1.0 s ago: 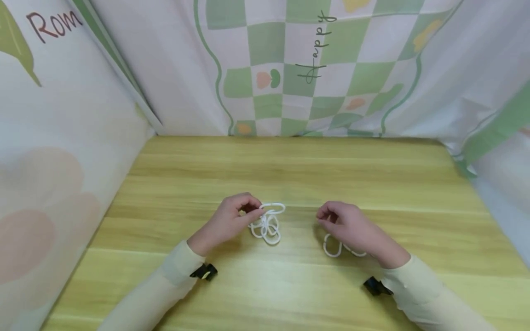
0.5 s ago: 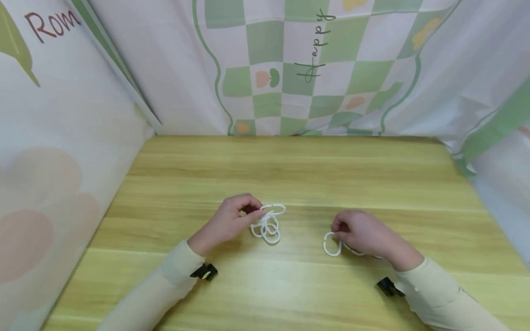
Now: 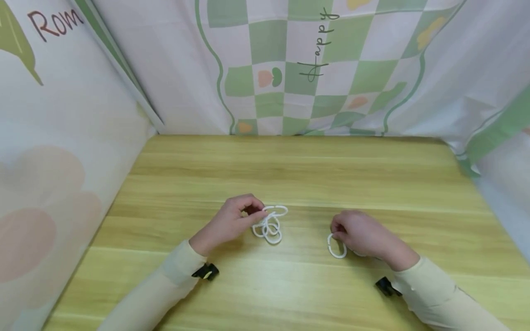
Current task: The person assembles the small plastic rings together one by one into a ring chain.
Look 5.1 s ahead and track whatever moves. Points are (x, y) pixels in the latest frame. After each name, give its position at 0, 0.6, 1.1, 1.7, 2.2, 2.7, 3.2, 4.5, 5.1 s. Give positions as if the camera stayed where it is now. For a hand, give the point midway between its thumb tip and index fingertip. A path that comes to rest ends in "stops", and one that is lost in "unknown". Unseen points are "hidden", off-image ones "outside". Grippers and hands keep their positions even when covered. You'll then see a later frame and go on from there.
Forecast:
white plastic ring: (337, 246) (299, 225) (286, 217) (286, 218) (283, 214) (278, 212) stops
white plastic ring: hidden hidden hidden hidden hidden hidden hidden (358, 247) (334, 232)
left hand: (278, 214) (279, 215) (279, 215) (281, 218) (283, 225) (281, 219) stops
right hand: (344, 235) (313, 214) (300, 208) (300, 208) (300, 206) (299, 211) (314, 215) (361, 237) (340, 222)

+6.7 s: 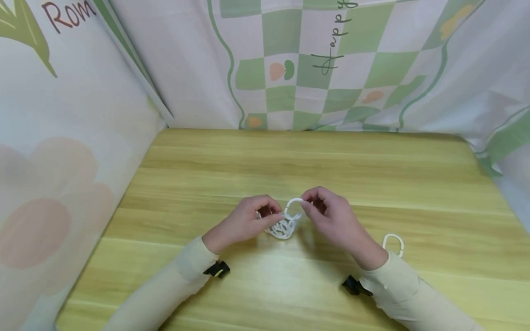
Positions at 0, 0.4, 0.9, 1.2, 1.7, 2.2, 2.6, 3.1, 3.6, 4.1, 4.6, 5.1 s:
white plastic ring: (294, 210) (289, 207) (288, 208) (288, 208) (287, 210) (288, 212) (287, 212) (287, 213) (289, 214) (291, 216) (297, 220) (310, 221)
white plastic ring: (393, 246) (393, 246) (393, 246) (393, 246) (395, 245) (394, 245) (377, 235) (376, 238) (333, 221) (301, 211) (302, 212) (319, 210)
left hand: (294, 217) (291, 215) (289, 211) (288, 210) (288, 211) (290, 212) (289, 212) (289, 213) (291, 215) (293, 218) (299, 224) (278, 199)
right hand: (313, 203) (311, 206) (351, 215) (385, 223) (406, 237) (401, 237) (400, 243) (380, 228) (343, 209) (316, 203) (317, 204) (338, 201)

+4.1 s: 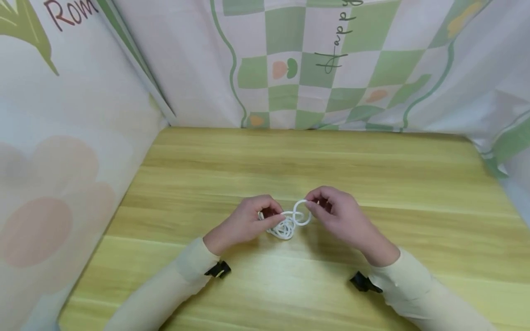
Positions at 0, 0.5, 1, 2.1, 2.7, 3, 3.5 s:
white plastic ring chain: (282, 227) (285, 229) (285, 226) (313, 201) (317, 202) (314, 197) (312, 195)
white plastic ring: hidden hidden hidden (354, 204) (360, 208) (364, 199) (358, 202)
white plastic ring: (292, 217) (299, 221) (311, 222) (376, 203) (382, 207) (387, 198) (377, 202)
white plastic ring: (302, 212) (304, 213) (321, 210) (402, 202) (405, 201) (413, 197) (399, 200)
left hand: (295, 218) (300, 225) (280, 199) (261, 188) (260, 190) (247, 180) (247, 178)
right hand: (318, 204) (319, 205) (341, 202) (417, 194) (417, 195) (428, 191) (411, 192)

